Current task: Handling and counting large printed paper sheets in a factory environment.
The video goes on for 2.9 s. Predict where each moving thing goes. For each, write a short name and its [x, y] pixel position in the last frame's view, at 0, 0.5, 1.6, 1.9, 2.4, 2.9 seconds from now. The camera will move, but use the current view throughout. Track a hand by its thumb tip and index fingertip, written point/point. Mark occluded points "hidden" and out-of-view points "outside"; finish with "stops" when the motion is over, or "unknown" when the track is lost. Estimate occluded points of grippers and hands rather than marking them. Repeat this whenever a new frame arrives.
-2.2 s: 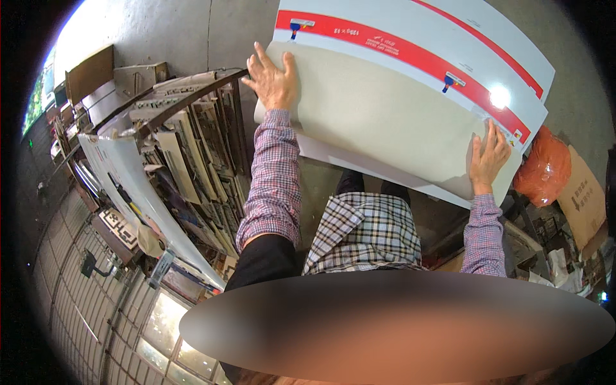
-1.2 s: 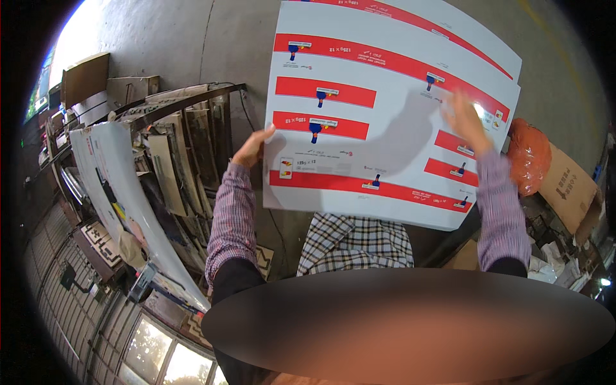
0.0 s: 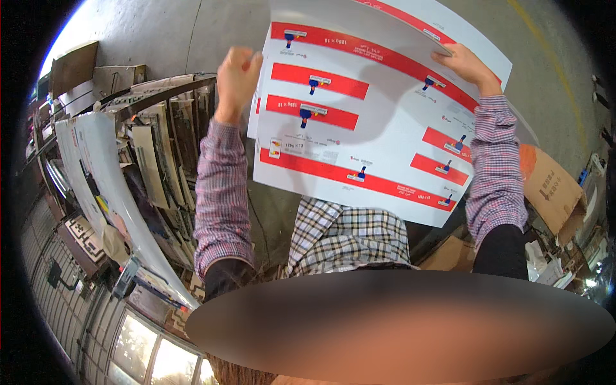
batch of red-and-white printed sheets: [371, 106] [365, 154] [377, 154] [376, 147] [367, 146] [376, 166]
left hand: [263, 57]/[253, 57] [364, 69]/[347, 71] [337, 96]/[333, 97] [337, 93]/[332, 93] [249, 75]/[245, 73] [239, 98]/[225, 111]
right hand: [433, 58]/[435, 59] [381, 192]/[408, 157] [450, 149]/[456, 145] [468, 147]/[470, 147] [473, 154]/[475, 149] [489, 185]/[492, 192]

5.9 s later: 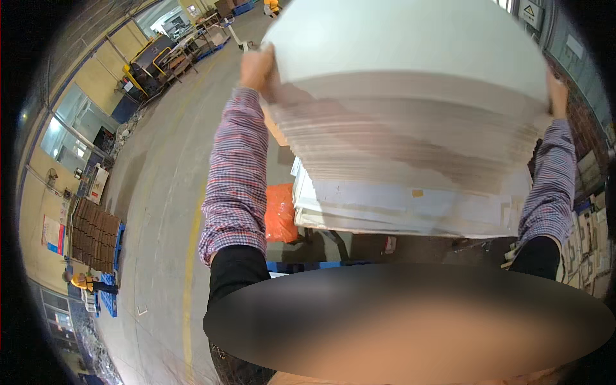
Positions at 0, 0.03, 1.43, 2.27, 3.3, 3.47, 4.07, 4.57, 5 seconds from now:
batch of red-and-white printed sheets: [409, 43] [398, 50] [386, 53] [410, 46] hidden hidden hidden hidden hidden
batch of red-and-white printed sheets: hidden hidden hidden [240, 348] [253, 360] [253, 359] [244, 362] [236, 371] [232, 365]
left hand: [260, 48]/[248, 57] [272, 57]/[258, 66] [240, 81]/[241, 80] [244, 306]/[250, 308] outside outside outside outside/[279, 384] outside
right hand: [541, 70]/[545, 78] [527, 71]/[531, 80] [536, 100]/[529, 102] [429, 236]/[430, 233] [296, 285]/[303, 275] [290, 287]/[304, 277] [283, 286]/[290, 282] [238, 295]/[242, 287] [283, 325]/[268, 330]

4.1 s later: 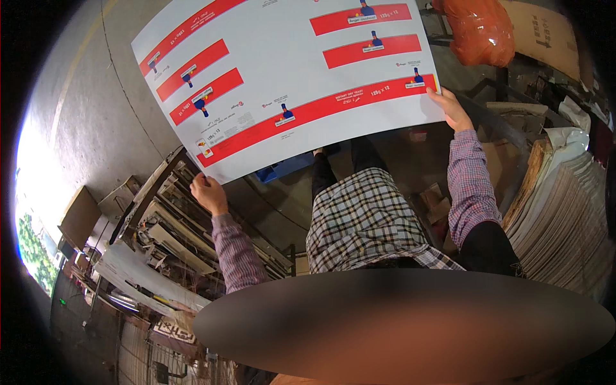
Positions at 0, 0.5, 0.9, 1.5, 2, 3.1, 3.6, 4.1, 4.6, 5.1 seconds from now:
batch of red-and-white printed sheets: [284, 67] [294, 87] [313, 75] [300, 99] [263, 107] [272, 137] [272, 116] [248, 136] [267, 125] [294, 173]
left hand: [211, 175]/[204, 174] [264, 157]/[260, 136] [278, 156]/[276, 149] [224, 131]/[194, 109] [223, 113]/[194, 106] [221, 196]/[226, 194] [218, 208]/[217, 198] [220, 210]/[221, 205] [132, 109]/[139, 108] [248, 125]/[243, 126]
right hand: [430, 87]/[425, 87] [475, 70]/[470, 63] [398, 114]/[385, 93] [377, 84]/[362, 64] [359, 67]/[358, 43] [409, 179]/[388, 160] outside [262, 25]/[274, 14] [320, 58]/[302, 36] [345, 163]/[348, 134]

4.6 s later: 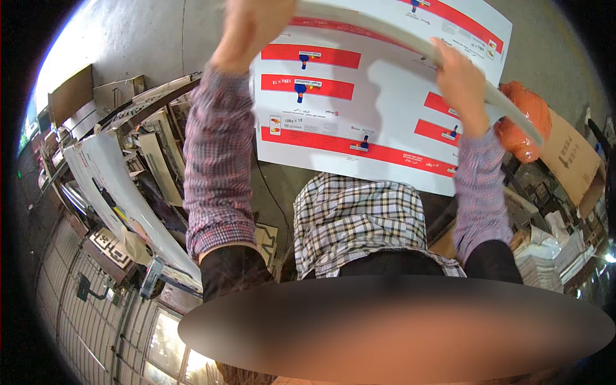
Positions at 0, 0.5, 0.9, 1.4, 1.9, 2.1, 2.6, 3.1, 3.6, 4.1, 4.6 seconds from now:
batch of red-and-white printed sheets: [380, 82] [369, 136] [371, 134] [366, 125] [364, 124] [361, 118] [374, 132] [373, 122] [385, 37] [378, 100] [397, 164]
left hand: outside [340, 73]/[330, 70] [340, 67]/[333, 70] [336, 62]/[332, 64] [266, 59]/[262, 58] [262, 53]/[260, 53] [243, 86]/[234, 96] [239, 65]/[233, 76] [259, 13]/[245, 17] [239, 54]/[232, 66] [294, 7]/[287, 14]
right hand: [437, 65]/[435, 42] [407, 151]/[418, 130] [428, 96]/[437, 101] [475, 119]/[477, 116] [484, 118]/[484, 113] [484, 118]/[484, 113] [504, 161]/[506, 165] [508, 143]/[502, 148] [509, 85]/[510, 98] [504, 138]/[497, 141] [469, 272]/[459, 268]

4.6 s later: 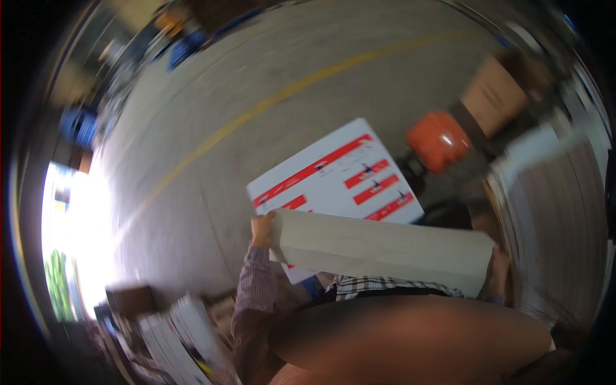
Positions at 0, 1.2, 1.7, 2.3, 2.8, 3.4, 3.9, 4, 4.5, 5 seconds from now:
batch of red-and-white printed sheets: [380, 250] [606, 176] [591, 184] [588, 175] [591, 174] [589, 168] stops

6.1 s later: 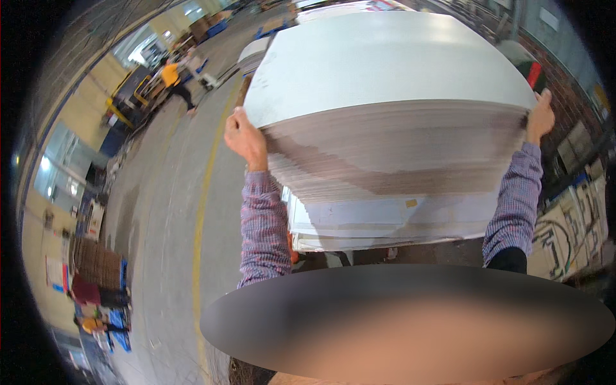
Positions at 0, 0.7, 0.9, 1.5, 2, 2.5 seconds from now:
large sheet with plain white back: hidden hidden [356, 69] [355, 61] [369, 49] [319, 127]
left hand: [239, 108]/[243, 112] [235, 126]/[240, 121] [236, 124]/[242, 123] [225, 88]/[226, 85] [193, 28]/[197, 22] [228, 199]/[237, 180]
right hand: [544, 91]/[536, 93] [479, 96]/[477, 80] [457, 97]/[454, 80] [451, 83]/[447, 66] [409, 76]/[402, 60] [431, 145]/[404, 134]

